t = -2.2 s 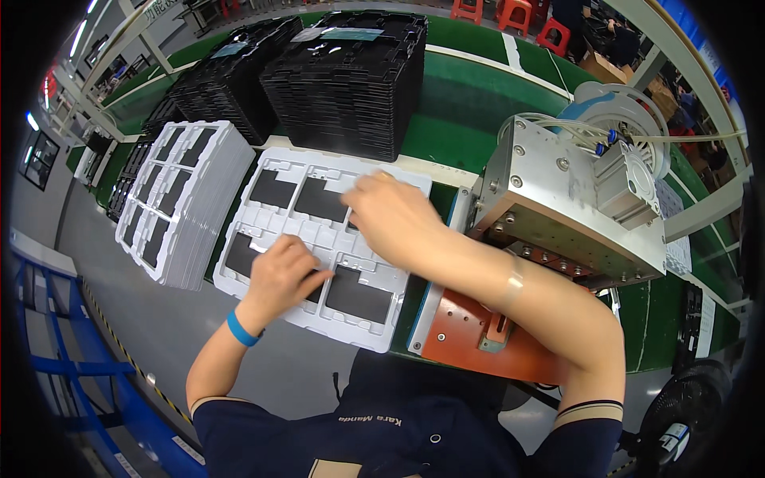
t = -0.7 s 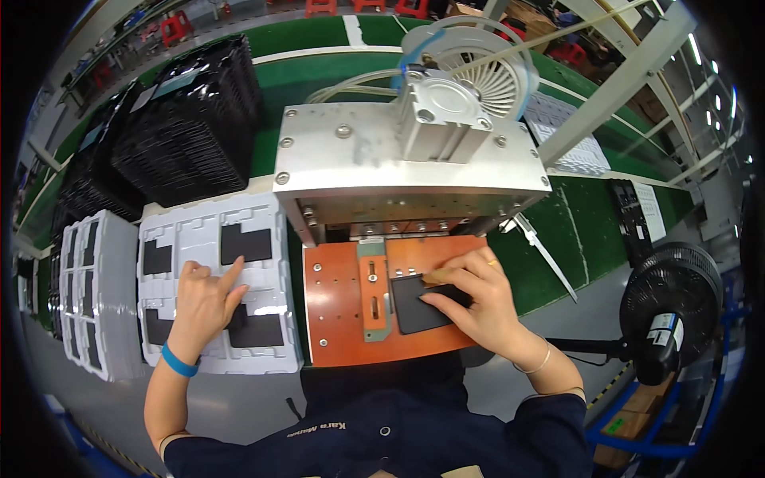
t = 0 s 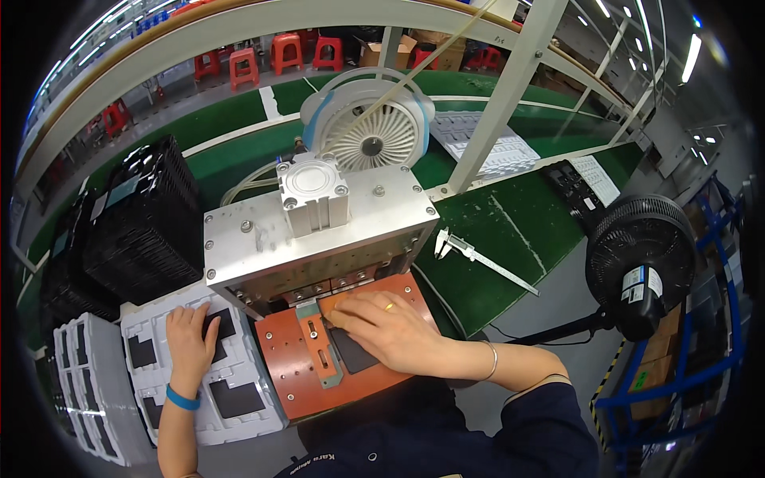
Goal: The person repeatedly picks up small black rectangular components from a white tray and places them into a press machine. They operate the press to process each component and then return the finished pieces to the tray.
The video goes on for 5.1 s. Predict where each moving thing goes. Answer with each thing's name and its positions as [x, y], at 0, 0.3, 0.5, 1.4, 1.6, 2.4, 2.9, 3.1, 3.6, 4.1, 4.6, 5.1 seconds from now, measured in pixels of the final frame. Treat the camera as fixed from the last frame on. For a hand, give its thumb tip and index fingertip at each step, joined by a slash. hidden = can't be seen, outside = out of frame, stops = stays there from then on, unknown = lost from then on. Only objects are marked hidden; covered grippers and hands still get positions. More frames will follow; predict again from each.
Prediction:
black L-shaped flat component: [356, 344] [362, 349] [359, 349] [361, 326] [361, 325] [367, 336] [368, 336] [367, 337] [361, 323] [302, 357] [176, 327] [181, 339]
black L-shaped flat component: [218, 325] [198, 347] [198, 347] [198, 347] [198, 347] [198, 347] [198, 347] [198, 347] [198, 347] [198, 347] [202, 345] [227, 375]
left hand: [213, 322]/[207, 304] [260, 367]/[253, 339] [322, 401]/[319, 369] [358, 410]/[351, 348] [359, 406]/[352, 347] [360, 405]/[354, 352] [361, 406]/[353, 354] [362, 405]/[354, 355] [356, 392]/[352, 344] [270, 365]/[266, 343] [161, 329]/[154, 322] [188, 358]/[178, 334]
right hand: [358, 336]/[336, 319] [362, 338]/[338, 324] [360, 335]/[343, 324] [378, 348]/[371, 324] [376, 346]/[371, 321] [379, 352]/[378, 329] [379, 353]/[381, 330] [379, 353]/[383, 331] [378, 343]/[379, 324] [357, 365]/[365, 335] [225, 360]/[214, 332] [262, 373]/[249, 353]

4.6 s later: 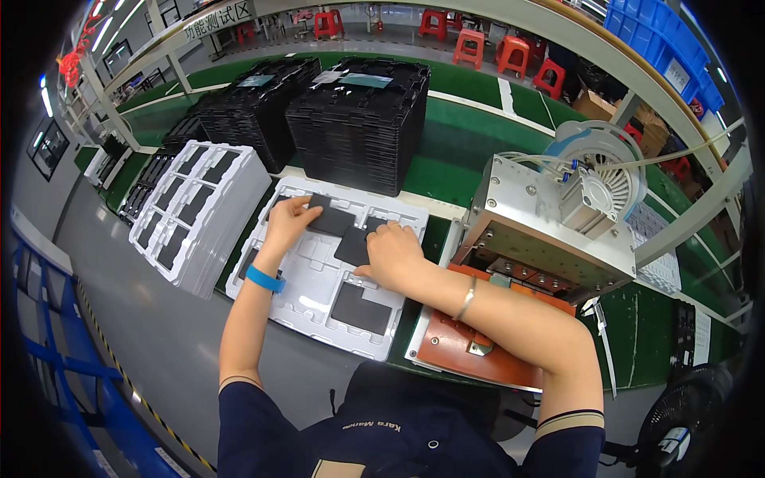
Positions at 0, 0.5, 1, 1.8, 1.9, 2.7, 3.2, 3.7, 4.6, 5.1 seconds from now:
black L-shaped flat component: [355, 247] [401, 287] [511, 341] [508, 340] [508, 341] [517, 316] [513, 333] [513, 333] [533, 328] [301, 283]
left hand: [316, 210]/[311, 201] [329, 249]/[334, 225] [449, 379]/[485, 344] [456, 405]/[492, 364] [455, 406]/[491, 365] [468, 389]/[494, 342] [463, 394]/[490, 348] [461, 393]/[490, 348] [496, 353]/[520, 306] [286, 277]/[278, 255]
right hand: [364, 273]/[374, 245] [427, 306]/[431, 282] [519, 336]/[524, 329] [510, 338]/[508, 314] [512, 338]/[515, 313] [513, 350]/[527, 325] [512, 354]/[527, 333] [512, 354]/[528, 332] [537, 347]/[557, 332] [521, 361]/[538, 346]

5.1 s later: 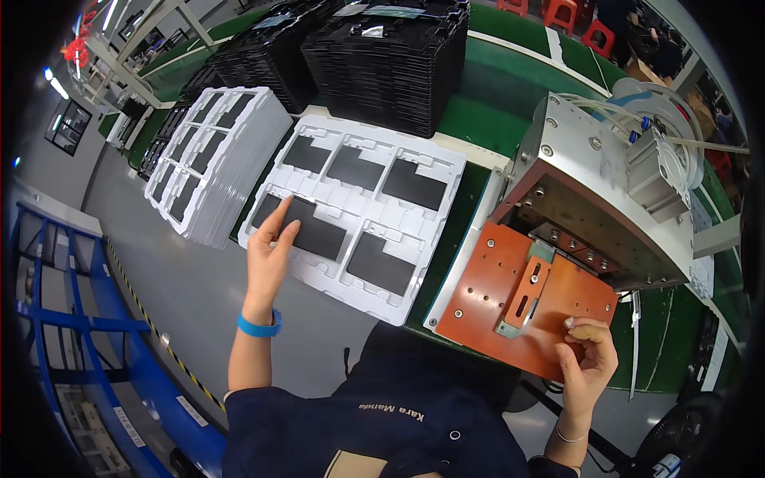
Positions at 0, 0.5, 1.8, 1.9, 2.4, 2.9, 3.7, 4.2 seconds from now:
black L-shaped flat component: [380, 265] [380, 265] [546, 329] [541, 328] [510, 317] [541, 324] [549, 302] [550, 301]
left hand: [301, 225]/[294, 200] [306, 221]/[300, 210] [467, 289]/[462, 265] [478, 362]/[505, 324] [449, 375]/[500, 330] [460, 377]/[513, 331] [475, 381]/[527, 319] [485, 373]/[526, 319]
right hand: [550, 348]/[571, 334] [436, 322]/[440, 296] [558, 331]/[566, 318] [552, 328]/[560, 314] [523, 318]/[533, 285] [571, 307]/[578, 301] [542, 337]/[558, 314] [545, 334]/[561, 312]

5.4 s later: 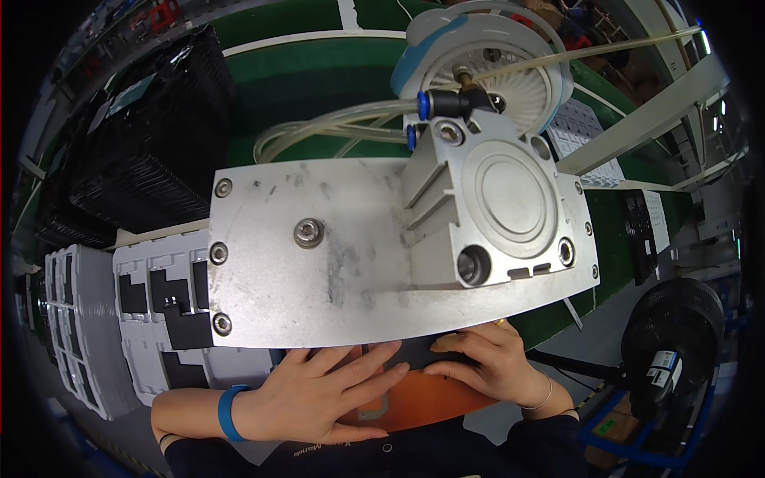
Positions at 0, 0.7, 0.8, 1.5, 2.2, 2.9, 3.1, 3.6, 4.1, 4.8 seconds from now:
black L-shaped flat component: [418, 351] [447, 343] [449, 345] [199, 362] [155, 365] [152, 360] [157, 358] [146, 371] stops
black L-shaped flat component: [188, 329] [188, 329] [188, 329] [188, 329] [188, 329] [183, 308] [182, 353] [438, 370] [414, 374] [411, 371]
left hand: [387, 434]/[398, 369] [395, 421]/[413, 375] [394, 419]/[410, 376] [176, 371]/[161, 343] [139, 366]/[128, 357] [168, 369]/[150, 349] [171, 367]/[145, 344] [160, 377]/[117, 344] [389, 450]/[407, 393] [386, 449]/[404, 394]
right hand: [429, 373]/[438, 349] [450, 366]/[464, 347] [454, 368]/[472, 350] [409, 412]/[415, 387] [367, 426]/[357, 418] [203, 322]/[188, 289] [209, 358]/[196, 342] [455, 366]/[454, 348] [423, 359]/[408, 342] [422, 356]/[408, 337]

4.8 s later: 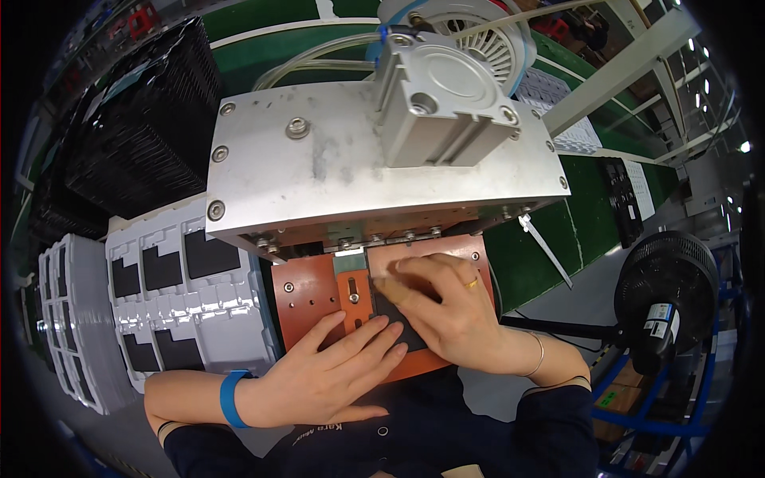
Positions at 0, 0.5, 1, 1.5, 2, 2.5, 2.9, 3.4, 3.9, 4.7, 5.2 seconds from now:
black L-shaped flat component: [400, 320] [404, 311] [400, 314] [400, 298] [401, 289] [408, 301] [408, 299] [406, 295] [429, 286] [230, 349] [232, 347]
left hand: [385, 412]/[396, 347] [384, 420]/[391, 343] [382, 419]/[393, 349] [374, 410]/[387, 331] [379, 398]/[388, 321] [379, 398]/[387, 323] [380, 395]/[386, 321] [380, 392]/[388, 323] [367, 347]/[368, 288] [209, 345]/[182, 327] [126, 317]/[122, 318]
right hand: [410, 306]/[394, 282] [420, 341]/[417, 305] [409, 308]/[383, 282] [426, 330]/[423, 297] [425, 321]/[424, 288] [425, 322]/[427, 292] [425, 321]/[429, 293] [425, 320]/[432, 295] [438, 305]/[447, 277] [430, 334]/[439, 316] [295, 420]/[271, 416]

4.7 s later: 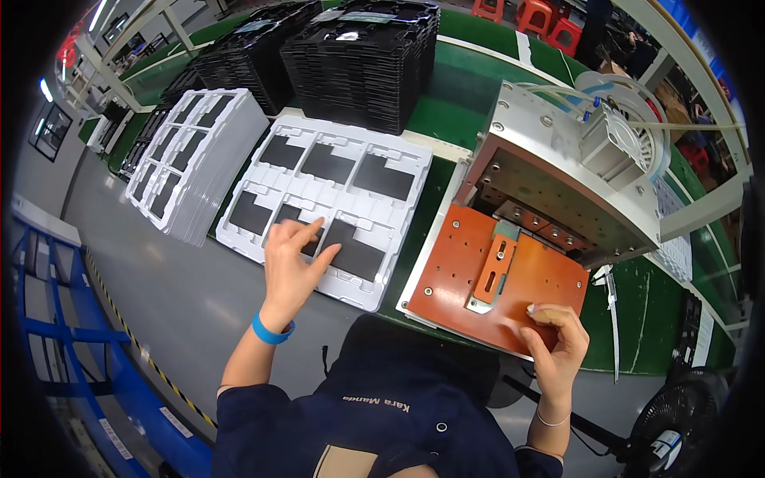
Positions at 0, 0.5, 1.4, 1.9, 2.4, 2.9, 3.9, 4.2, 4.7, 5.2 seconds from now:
black L-shaped flat component: [326, 165] [326, 165] [323, 144] [153, 132] [165, 138] stops
black L-shaped flat component: [299, 227] [299, 227] [291, 217] [173, 166] [188, 146] stops
black L-shaped flat component: [250, 214] [250, 214] [233, 200] [137, 210] [165, 190] stops
black L-shaped flat component: [351, 252] [354, 251] [354, 243] [214, 127] [215, 108] stops
white plastic six-pocket tray: [323, 206] [323, 206] [311, 181] [169, 152] [181, 145] stops
black L-shaped flat component: hidden hidden hidden [376, 184] [376, 184] [378, 177] [533, 298] [522, 294] [517, 291] [515, 293]
black L-shaped flat component: hidden hidden hidden [274, 158] [274, 158] [274, 158] [301, 176] [318, 185] stops
left hand: [326, 242]/[314, 214] [250, 182]/[241, 181] [237, 139]/[247, 134] [117, 184]/[129, 179] [162, 185]/[145, 177] [257, 161]/[253, 144] [381, 184]/[367, 181] [452, 367]/[497, 318] unknown
right hand: [519, 330]/[534, 317] [356, 344]/[339, 326] [361, 326]/[349, 313] [467, 308]/[476, 302] [471, 317]/[478, 308] [399, 199]/[404, 174] [540, 311]/[549, 292] [527, 292]/[531, 277] [519, 296]/[523, 264] [524, 292]/[526, 269]

